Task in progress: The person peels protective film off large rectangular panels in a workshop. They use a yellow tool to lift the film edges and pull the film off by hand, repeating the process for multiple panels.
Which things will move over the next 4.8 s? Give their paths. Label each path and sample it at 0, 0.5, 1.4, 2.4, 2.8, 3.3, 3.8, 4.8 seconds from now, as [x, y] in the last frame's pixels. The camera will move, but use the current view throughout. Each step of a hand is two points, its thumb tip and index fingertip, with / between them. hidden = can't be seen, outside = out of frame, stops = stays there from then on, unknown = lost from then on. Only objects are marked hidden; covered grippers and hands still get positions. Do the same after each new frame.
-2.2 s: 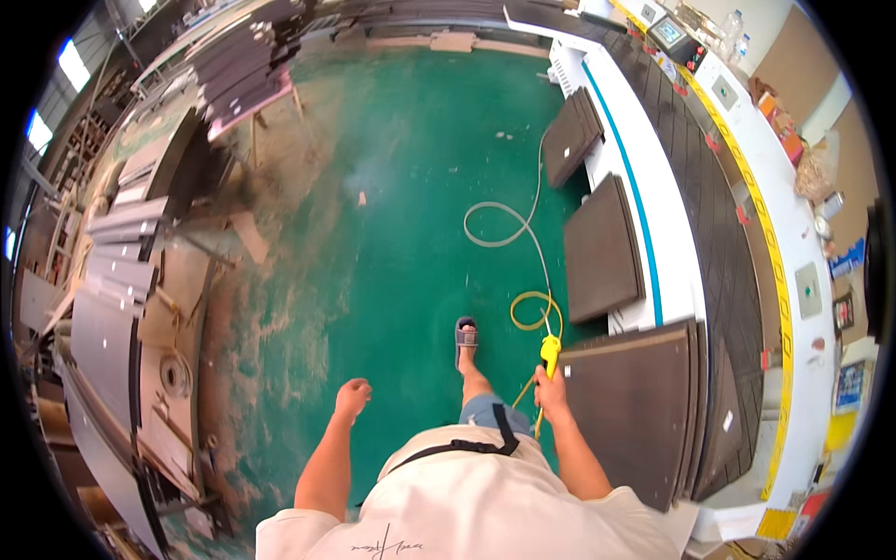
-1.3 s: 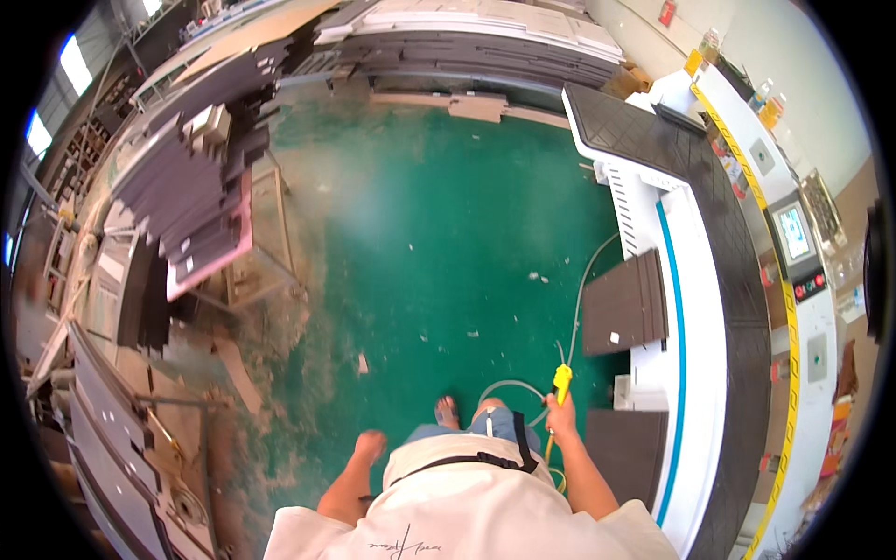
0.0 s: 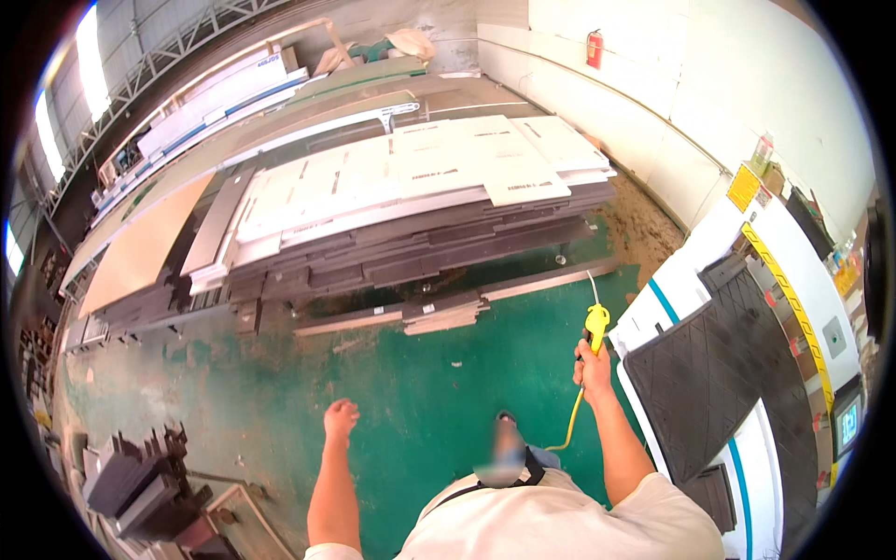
yellow air blow gun with hose: [596, 322] [543, 252] [568, 246] [629, 508] outside [649, 505] [680, 535] [700, 411]
white rectangular panel with printed film: [511, 158] [511, 158] [517, 153] [643, 346] [674, 383] [720, 367] [744, 404] [681, 386]
left hand: [348, 405]/[350, 401] [401, 418]/[402, 422] [483, 203]/[486, 213] [562, 268]/[566, 277] [600, 331]/[592, 344] [653, 378]/[645, 384] [685, 470]/[702, 461] [623, 336]/[618, 320]
right hand: [583, 341]/[582, 338] [538, 269]/[536, 263] [553, 249]/[553, 251] [621, 503]/[614, 504] [638, 550]/[633, 552] [647, 517]/[637, 502] [681, 541]/[674, 538] [706, 419]/[692, 419]

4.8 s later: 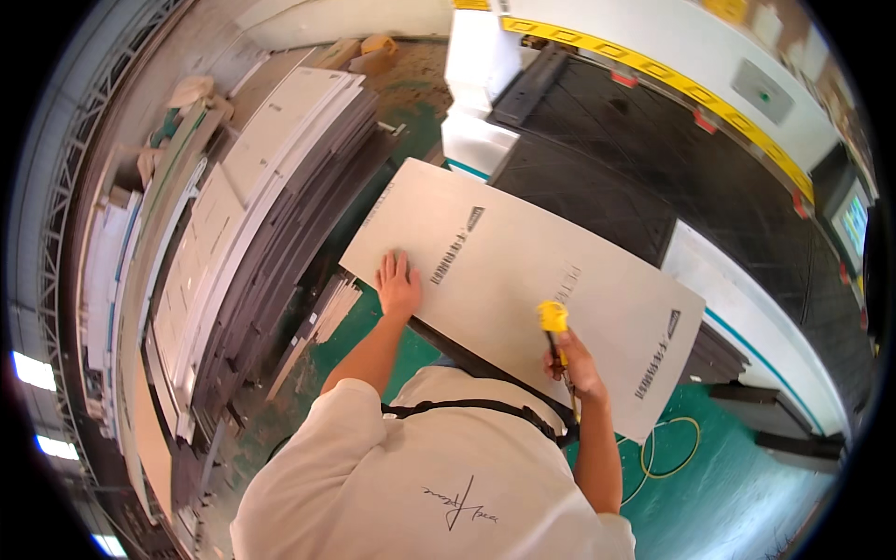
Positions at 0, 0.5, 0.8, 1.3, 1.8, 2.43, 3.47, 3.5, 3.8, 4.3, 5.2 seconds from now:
yellow air blow gun with hose: [553, 319] [448, 238] [448, 227] [573, 418] [503, 426] [550, 347] [713, 360] [690, 344] [503, 224] [395, 208] [560, 435]
white rectangular panel with printed film: [529, 280] [521, 273] [515, 268] [523, 290] [532, 283] [572, 186] [549, 188] [548, 190] [548, 177] [552, 183] [580, 252]
left hand: [417, 269]/[405, 253] [360, 237]/[363, 242] [382, 284]/[381, 261] [407, 297]/[435, 280] [376, 276]/[412, 262] [563, 144]/[557, 111] [573, 135]/[558, 124] [573, 133]/[558, 125] [583, 132]/[572, 134] [588, 135]/[578, 135] [356, 188]/[382, 165]
right hand: [565, 331]/[548, 332] [452, 246]/[449, 251] [451, 234]/[453, 236] [582, 432]/[564, 434] [503, 452]/[506, 430] [536, 375]/[564, 359] [693, 379]/[661, 383] [691, 370]/[656, 372] [496, 252]/[512, 220] [391, 230]/[403, 217] [565, 454]/[554, 446]

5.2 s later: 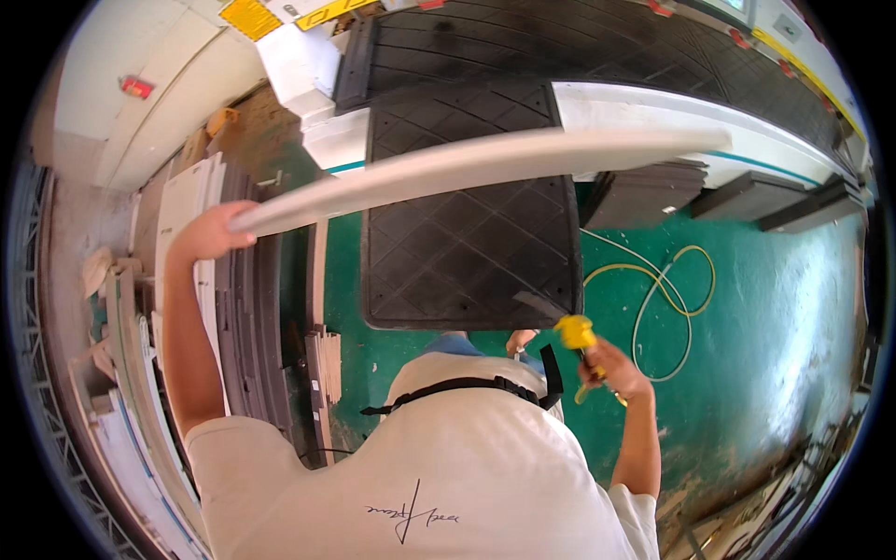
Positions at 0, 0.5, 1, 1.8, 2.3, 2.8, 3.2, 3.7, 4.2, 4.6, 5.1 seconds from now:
yellow air blow gun with hose: [575, 333] [571, 316] [433, 244] [354, 336] [343, 343] [331, 317] [383, 192] [379, 190] [375, 190] [373, 185] [376, 180]
white rectangular panel with printed film: [476, 165] [460, 273] [467, 241] [467, 241] [467, 241] [467, 241] [491, 240] stops
small metal scraper blade: hidden hidden hidden hidden hidden outside [623, 94] [620, 111] [642, 138] [635, 150] [659, 184]
left hand: [249, 242]/[258, 208] [345, 360]/[349, 322] [387, 333]/[385, 297] [368, 339]/[362, 340] [375, 349]/[373, 355] [353, 316]/[351, 321] [406, 214]/[381, 203] [402, 214]/[374, 188] [400, 215]/[373, 191] [401, 210]/[373, 194] [402, 202]/[381, 191]
right hand: [591, 347]/[578, 348] [573, 334]/[565, 334] [408, 273]/[420, 250] outside outside outside [636, 136]/[631, 132] [632, 149]/[626, 146] [652, 182]/[643, 177] [649, 188]/[638, 182] [663, 223]/[655, 215]

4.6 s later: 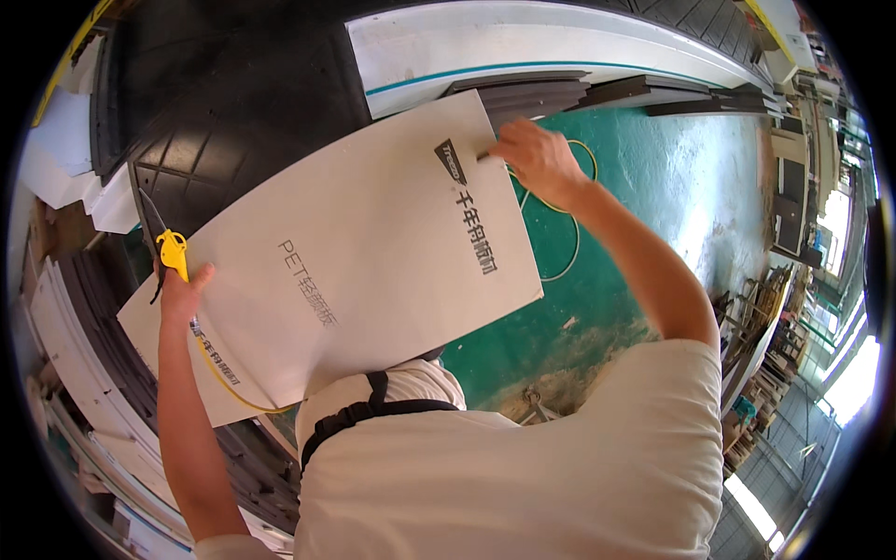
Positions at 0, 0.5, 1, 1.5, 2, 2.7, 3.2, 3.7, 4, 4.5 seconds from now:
yellow air blow gun with hose: [172, 252] [171, 247] [169, 249] [161, 263] [160, 273] [159, 282] [162, 279] [161, 270] [164, 267] [166, 259]
small metal scraper blade: [489, 154] [531, 201] [539, 300] [555, 312] [480, 128] [407, 82] [462, 66] [453, 68] [326, 124] [404, 97]
left hand: [210, 269]/[178, 254] [207, 262]/[183, 249] [205, 263]/[177, 247] [195, 276]/[164, 261] [196, 289]/[163, 270] [194, 295]/[168, 278] [197, 295]/[165, 276] [201, 290]/[163, 266] [205, 287]/[163, 265] [211, 280]/[168, 262]
right hand: [514, 156]/[496, 153] [537, 204]/[525, 196] [555, 306]/[546, 299] [562, 317]/[555, 315] [494, 142]/[488, 137] [415, 109]/[419, 113] [486, 83]/[490, 82] [486, 85]/[492, 80] [361, 133]/[361, 133] [462, 90]/[470, 90]

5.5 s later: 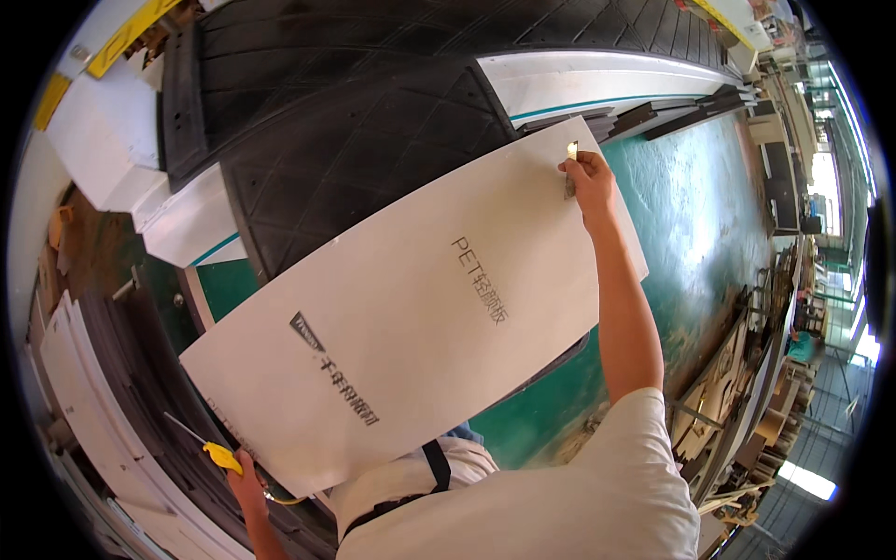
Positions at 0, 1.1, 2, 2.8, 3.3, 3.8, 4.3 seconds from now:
yellow air blow gun with hose: [221, 456] [223, 473] [224, 459] [246, 450] [226, 439] [237, 428] [238, 436]
white rectangular panel with printed film: [427, 305] [449, 347] [438, 316] [378, 330] [280, 375] [232, 392] [217, 405]
small metal scraper blade: [571, 168] [516, 147] [353, 218] [276, 261] [476, 173] [286, 293] [174, 386]
left hand: [241, 453]/[243, 449] [244, 469]/[255, 481] [244, 455]/[255, 468] [268, 453]/[269, 457] [248, 436]/[256, 444] [258, 426]/[266, 423] [258, 435]/[263, 433]
right hand: [569, 161]/[570, 154] [518, 150]/[518, 148] [358, 238]/[355, 231] [293, 285]/[291, 283] [467, 173]/[477, 170] [198, 354]/[192, 354] [182, 386]/[178, 377]

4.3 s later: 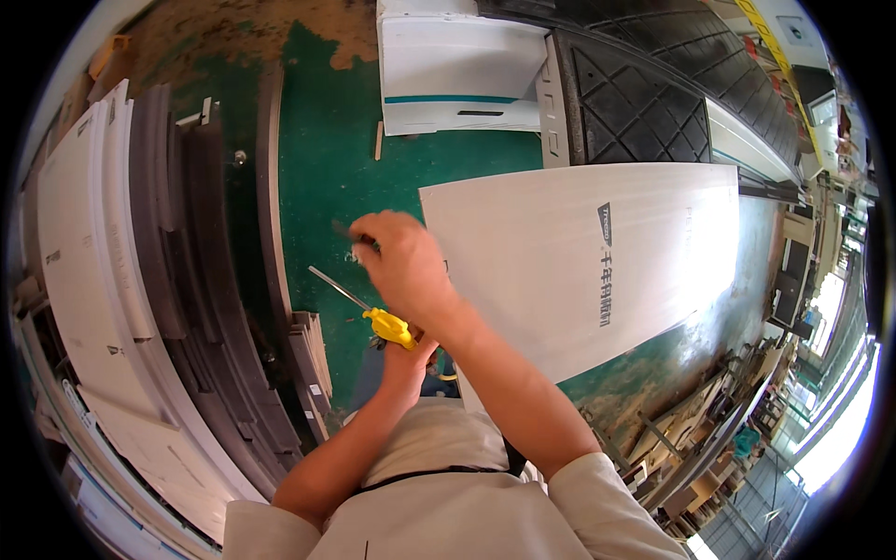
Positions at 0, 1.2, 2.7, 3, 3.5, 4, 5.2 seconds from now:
yellow air blow gun with hose: [389, 328] [426, 350] [478, 430] [478, 421] [493, 455] [540, 416] [588, 351]
white rectangular panel with printed film: [620, 259] [579, 263] [573, 362] [576, 372] [583, 387] [583, 387] [589, 370]
small metal scraper blade: [350, 234] [427, 186] [451, 305] [451, 344] [470, 403] [491, 425] [445, 420]
left hand: [435, 328]/[433, 327] [465, 357]/[464, 345] [504, 404]/[485, 383] [508, 403]/[488, 380] [502, 437]/[494, 428] [544, 394]/[538, 380] [614, 332]/[576, 325]
right hand: [368, 237]/[365, 223] [432, 187]/[427, 177] [458, 305]/[455, 307] [452, 342]/[449, 342] [473, 390]/[471, 391] [493, 422]/[490, 425] [449, 412]/[445, 416]

